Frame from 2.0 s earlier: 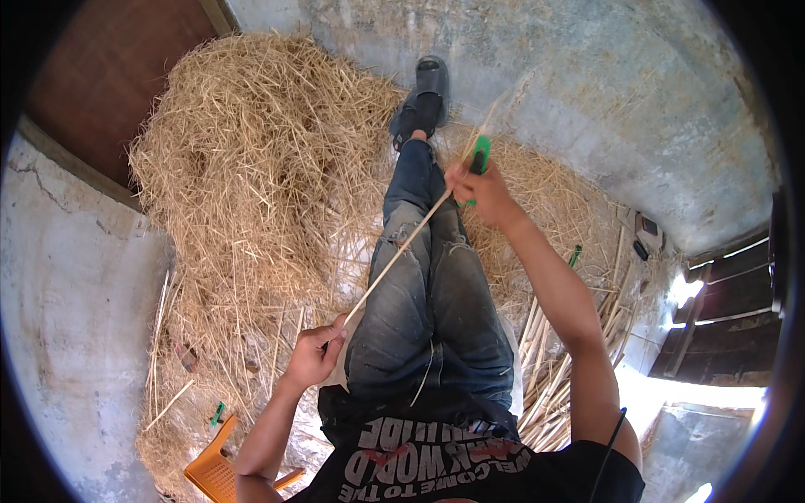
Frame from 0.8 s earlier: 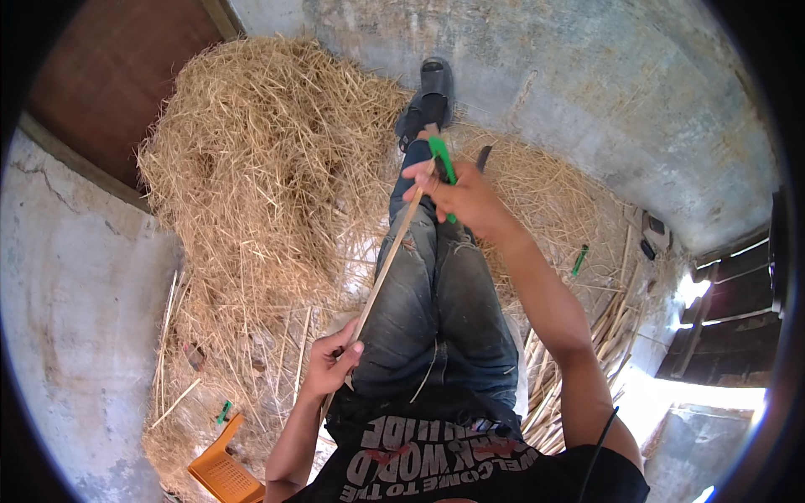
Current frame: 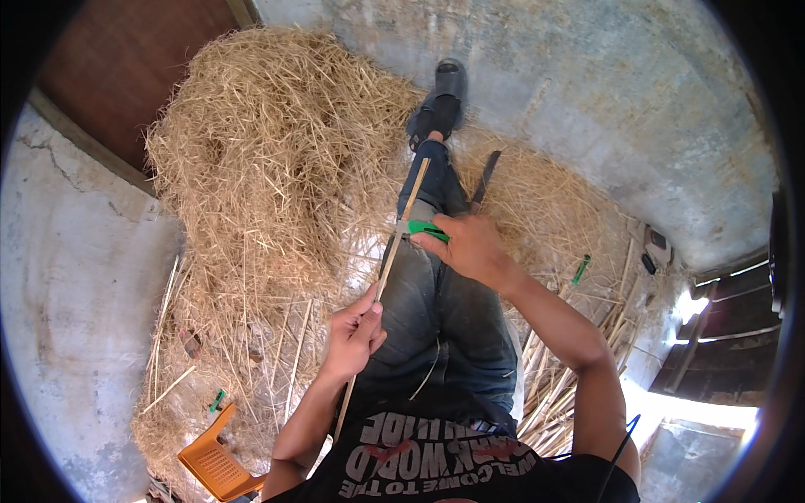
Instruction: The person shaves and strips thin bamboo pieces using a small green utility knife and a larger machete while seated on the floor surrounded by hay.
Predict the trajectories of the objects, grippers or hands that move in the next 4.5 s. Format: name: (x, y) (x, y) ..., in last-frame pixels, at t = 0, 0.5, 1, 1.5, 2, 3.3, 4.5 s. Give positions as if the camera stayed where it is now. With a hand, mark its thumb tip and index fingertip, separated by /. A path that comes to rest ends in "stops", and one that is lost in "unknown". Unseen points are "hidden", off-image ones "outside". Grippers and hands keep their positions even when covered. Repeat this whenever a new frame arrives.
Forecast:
long thin bamboo strip: (379, 294) (386, 295) (378, 303) (365, 313) (372, 310) (364, 335) (404, 329)
green utility knife: (429, 231) (458, 221) (436, 207) (453, 227) (425, 233) (526, 190) (497, 215)
left hand: (377, 306)/(381, 281) (375, 316)/(390, 294) (374, 321)/(387, 301) (354, 329)/(373, 309) (365, 325)/(384, 309) (361, 360)/(367, 336) (392, 358)/(397, 328)
right hand: (422, 238)/(440, 234) (451, 228)/(461, 225) (430, 212)/(449, 212) (445, 231)/(456, 235) (419, 236)/(446, 236) (515, 188)/(517, 202) (469, 225)/(466, 230)

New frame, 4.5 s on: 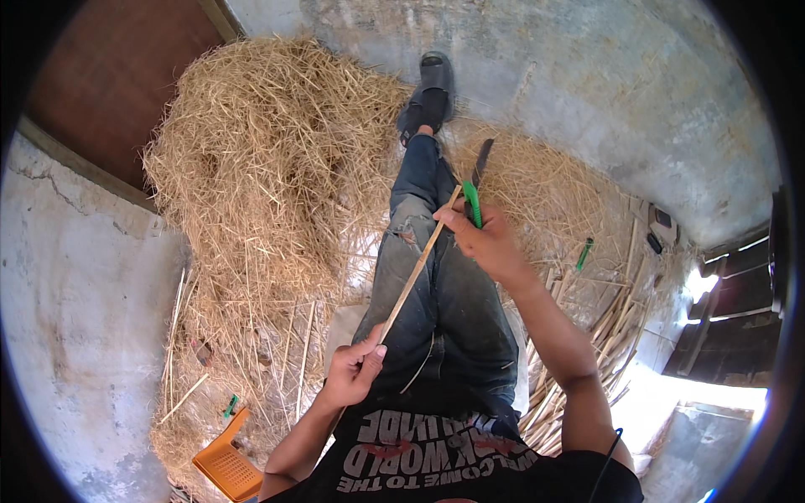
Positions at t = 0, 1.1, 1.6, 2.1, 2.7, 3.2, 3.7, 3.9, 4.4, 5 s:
long thin bamboo strip: (389, 324) (355, 331) (339, 358) (337, 355) (344, 352) (311, 379) (346, 350) (325, 376) (339, 355) (311, 381)
green utility knife: (473, 205) (412, 280) (411, 279) (412, 287) (402, 292) (411, 286) (405, 290) (410, 284) (409, 293) (421, 276)
left hand: (382, 354)/(384, 324) (363, 330)/(365, 312) (343, 359)/(344, 344) (342, 357)/(346, 342) (348, 353)/(354, 338) (317, 377)/(329, 367) (350, 350)/(363, 345) (327, 377)/(341, 372) (344, 354)/(348, 340) (312, 385)/(316, 372)
right hand: (444, 217)/(443, 223) (404, 284)/(423, 291) (401, 282)/(419, 287) (402, 293)/(417, 295) (393, 296)/(412, 301) (401, 290)/(417, 296) (397, 297)/(418, 302) (402, 286)/(419, 294) (400, 297)/(419, 303) (411, 275)/(418, 284)

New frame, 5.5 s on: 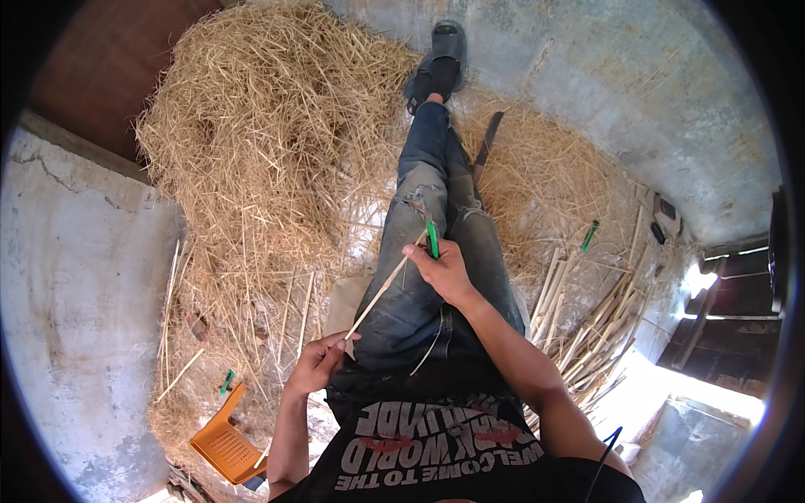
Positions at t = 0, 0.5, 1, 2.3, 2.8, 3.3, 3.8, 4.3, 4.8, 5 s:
long thin bamboo strip: (345, 338) (347, 326) (326, 350) (348, 334) (351, 330) (331, 355) (331, 345) (351, 334) (343, 342) (321, 354)
green utility knife: (433, 240) (419, 259) (422, 254) (435, 241) (417, 265) (413, 268) (443, 244) (413, 273) (444, 243) (515, 210)
left hand: (342, 345)/(357, 338) (361, 314)/(361, 304) (339, 340)/(339, 330) (359, 327)/(360, 318) (364, 316)/(367, 311) (348, 339)/(351, 334) (339, 338)/(345, 324) (362, 322)/(372, 304) (349, 342)/(359, 325) (333, 354)/(338, 333)
right hand: (406, 251)/(408, 260) (411, 262)/(430, 274) (412, 257)/(431, 266) (410, 251)/(411, 257) (407, 269)/(426, 278) (403, 274)/(425, 282) (434, 245)/(444, 259) (407, 275)/(428, 285) (437, 244)/(453, 258) (506, 205)/(509, 225)

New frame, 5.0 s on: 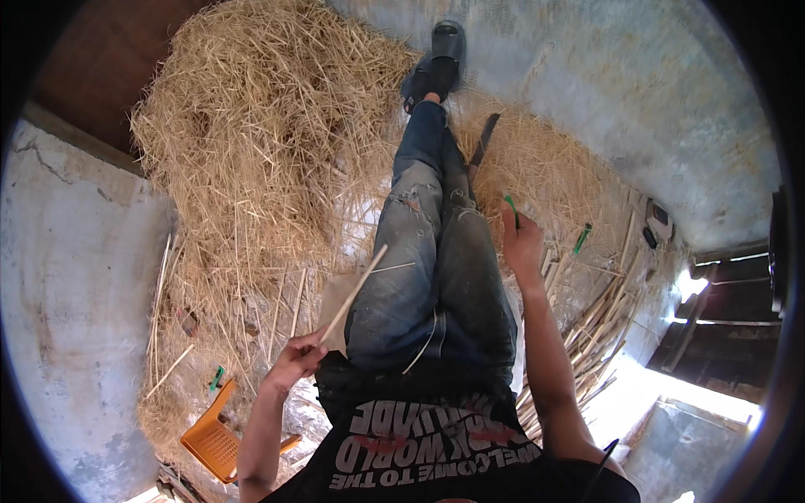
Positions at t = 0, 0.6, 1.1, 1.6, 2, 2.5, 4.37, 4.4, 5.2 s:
long thin bamboo strip: (314, 351) (350, 318) (321, 346) (339, 325) (343, 323) (298, 358) (314, 351) (318, 349) (301, 363)
green utility knife: (513, 211) (415, 263) (424, 256) (422, 268) (411, 269) (418, 266) (411, 272) (410, 272) (441, 246)
left hand: (327, 351)/(332, 330) (367, 306)/(372, 286) (334, 341)/(340, 320) (353, 319)/(358, 297) (364, 311)/(371, 290) (308, 350)/(318, 338) (326, 346)/(333, 326) (328, 345)/(335, 325) (307, 364)/(312, 349)
right hand: (505, 206)/(506, 226) (406, 268)/(425, 280) (413, 259)/(430, 272) (413, 268)/(428, 279) (404, 271)/(423, 281) (407, 268)/(422, 279) (403, 274)/(420, 286) (402, 277)/(420, 287) (421, 245)/(423, 259)

